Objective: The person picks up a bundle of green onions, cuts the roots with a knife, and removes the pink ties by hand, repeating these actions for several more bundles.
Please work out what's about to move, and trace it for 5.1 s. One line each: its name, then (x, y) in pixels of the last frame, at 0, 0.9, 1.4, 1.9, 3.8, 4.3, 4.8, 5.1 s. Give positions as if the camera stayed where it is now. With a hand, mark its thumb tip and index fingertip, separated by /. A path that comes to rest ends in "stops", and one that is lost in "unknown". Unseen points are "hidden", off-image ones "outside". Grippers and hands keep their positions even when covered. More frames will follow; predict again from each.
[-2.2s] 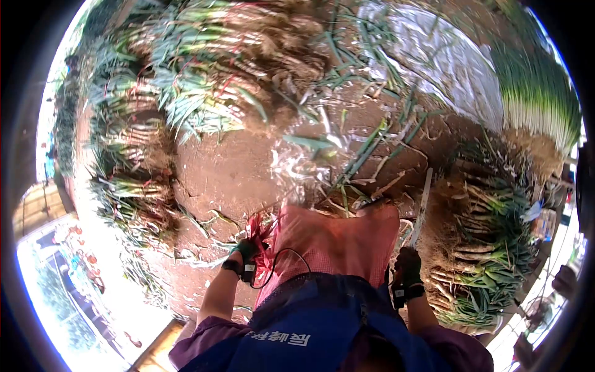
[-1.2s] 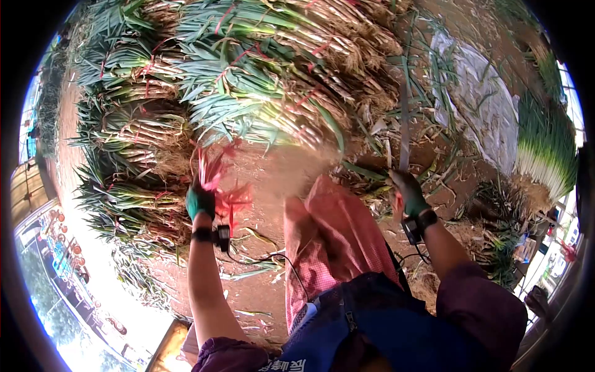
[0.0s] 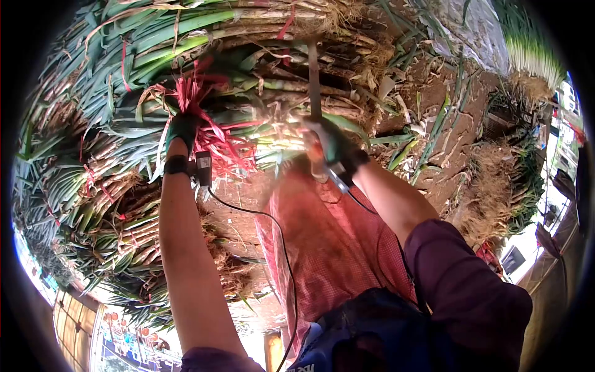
long knife: (314, 91) (463, 224) (509, 254) (528, 249) (512, 235) (511, 240) (508, 234) (511, 227)
bunch of pink ties: (206, 126) (308, 204) (395, 200) (544, 209) (514, 221) (515, 213) (514, 219) (512, 217)
bundle of green onions: (253, 100) (351, 206) (397, 191) (476, 191) (508, 190) (503, 186) (506, 185) (507, 183)
left hand: (194, 117)/(193, 120) (301, 214)/(301, 203) (388, 221)/(390, 204) (542, 222)/(540, 212) (518, 219)/(516, 216) stops
right hand: (302, 124)/(299, 124) (445, 276)/(441, 277) (494, 289)/(490, 291) (520, 271)/(517, 276) (510, 238)/(509, 237) (511, 251)/(510, 251) (508, 240)/(507, 238) (511, 229)/(509, 227)

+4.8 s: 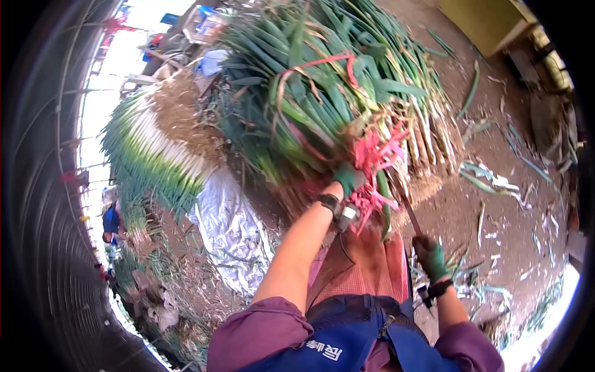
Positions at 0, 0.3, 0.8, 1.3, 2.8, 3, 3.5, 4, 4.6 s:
long knife: (410, 214) (394, 181) (409, 240) (392, 184) (337, 78) (368, 106) (412, 198) (431, 194) (379, 247)
bunch of pink ties: (374, 167) (375, 169) (366, 184) (361, 177) (294, 81) (291, 80) (238, 154) (257, 240) (342, 350)
bundle of green onions: (333, 116) (328, 114) (331, 117) (332, 123) (333, 116) (340, 114) (320, 136) stops
left hand: (369, 166)/(367, 159) (367, 175)/(363, 170) (356, 186)/(354, 185) (353, 179)/(355, 176) (308, 75)/(304, 71) (304, 74)/(299, 73) (237, 158)/(234, 144) (237, 244)/(241, 238) (349, 362)/(349, 361)
right hand: (416, 241)/(415, 240) (398, 202)/(397, 201) (428, 284)/(430, 282) (399, 205)/(398, 200) (336, 95)/(343, 103) (369, 151)/(368, 151) (417, 247)/(415, 250) (448, 239)/(444, 247) (412, 270)/(414, 272)

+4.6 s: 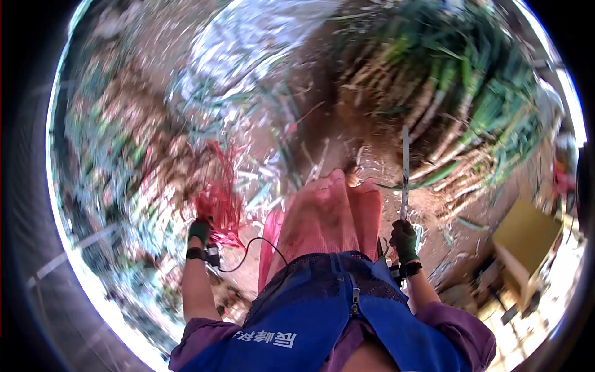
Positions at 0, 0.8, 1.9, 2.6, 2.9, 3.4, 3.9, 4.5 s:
long knife: (405, 179) (241, 223) (184, 220) (180, 213) (181, 217) (191, 216) (188, 219) (178, 238)
bunch of pink ties: (218, 203) (263, 315) (225, 285) stops
bundle of green onions: hidden (208, 240) (208, 240) (208, 240) (208, 240) (208, 240) (205, 242) (192, 248)
left hand: (209, 221)/(208, 221) (260, 317)/(262, 318) (228, 288)/(229, 284) (223, 293)/(221, 288) (223, 293)/(222, 286) (221, 291)/(220, 287) (223, 292)/(223, 284) (225, 290)/(224, 285)
right hand: (397, 222)/(395, 224) (266, 251)/(270, 250) (194, 234)/(198, 232) (195, 229)/(195, 229) (193, 229)/(195, 229) (204, 234)/(206, 232) (196, 231)/(199, 232) (186, 249)/(186, 250)

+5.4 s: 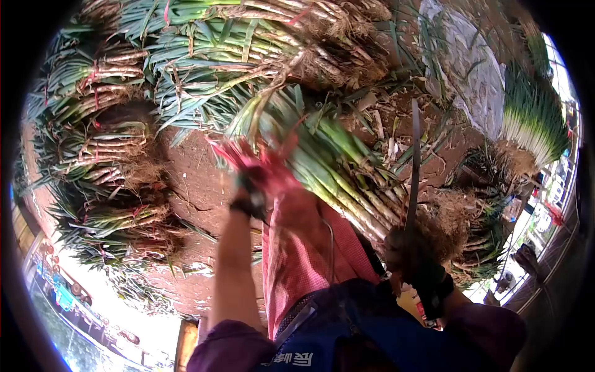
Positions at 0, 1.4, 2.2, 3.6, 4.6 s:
long knife: (414, 172) (502, 275) (485, 241) (474, 233) (466, 246)
bunch of pink ties: (256, 167) (485, 192) (482, 192) (485, 215) (478, 200)
bundle of green onions: (330, 172) (486, 213) (480, 206) (487, 208) (487, 208)
left hand: (243, 167)/(253, 167) (478, 204)/(471, 207) (480, 196)/(479, 193) (484, 217)/(482, 214) (480, 199)/(479, 195)
right hand: (400, 231)/(402, 244) (492, 298)/(490, 295) (490, 221)/(489, 222) (473, 242)/(469, 241) (468, 255)/(464, 254)

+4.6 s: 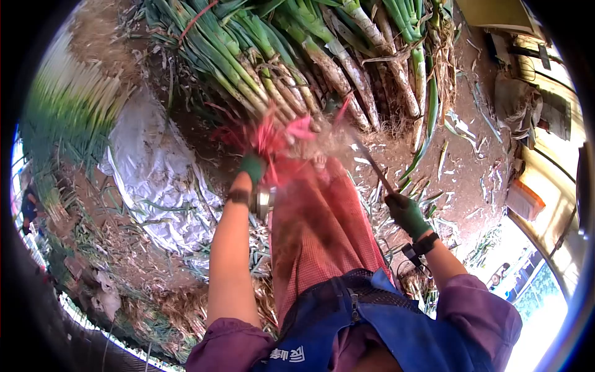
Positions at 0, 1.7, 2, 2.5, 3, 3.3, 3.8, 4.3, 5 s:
long knife: (371, 162) (252, 20) (309, 100) (315, 155) (403, 244) (399, 271) (392, 256) (299, 151) (221, 89)
bunch of pink ties: (265, 139) (187, 34) (163, 55) (66, 151) (177, 280) (161, 247) (189, 241) (197, 185) (202, 128)
bundle of green onions: (237, 65) (227, 50) (224, 61) (224, 61) (224, 61) (224, 61) (224, 61) (224, 61) (218, 83)
left hand: (267, 157)/(261, 152) (195, 31)/(194, 29) (162, 55)/(168, 54) (44, 171)/(40, 157) (138, 282)/(135, 273) (156, 259)/(154, 249) (185, 267)/(186, 258) (199, 190)/(196, 187) (214, 108)/(221, 110)
right hand: (388, 200)/(389, 201) (247, 55)/(249, 61) (331, 165)/(334, 167) (346, 202)/(347, 199) (386, 283)/(389, 280) (371, 298)/(375, 294) (358, 285)/(357, 278) (328, 217)/(326, 209) (215, 122)/(232, 95)

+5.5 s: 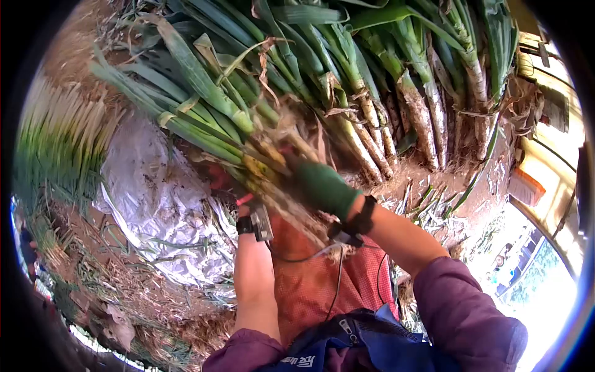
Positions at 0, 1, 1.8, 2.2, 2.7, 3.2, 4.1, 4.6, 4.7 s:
long knife: (270, 141) (426, 71) (450, 69) (463, 136) (465, 226) (447, 288) (462, 275) hidden hidden
bunch of pink ties: (228, 186) (293, 79) (284, 92) (266, 170) (232, 301) (324, 347) (540, 228) hidden hidden
bundle of green onions: (251, 139) (367, 58) (361, 59) stops
left hand: (234, 159)/(249, 155) (337, 71)/(334, 69) (291, 101)/(273, 81) (267, 185)/(254, 161) (222, 343)/(199, 330) (322, 360)/(300, 355) (538, 242)/(533, 241) unknown
right hand: (286, 182)/(289, 154) (425, 130)/(418, 90) (452, 114)/(450, 100) (469, 180)/(469, 172) (461, 268)/(457, 264) (429, 311)/(429, 306) (453, 289)/(452, 287) (489, 257)/(488, 256) (485, 255)/(484, 252)

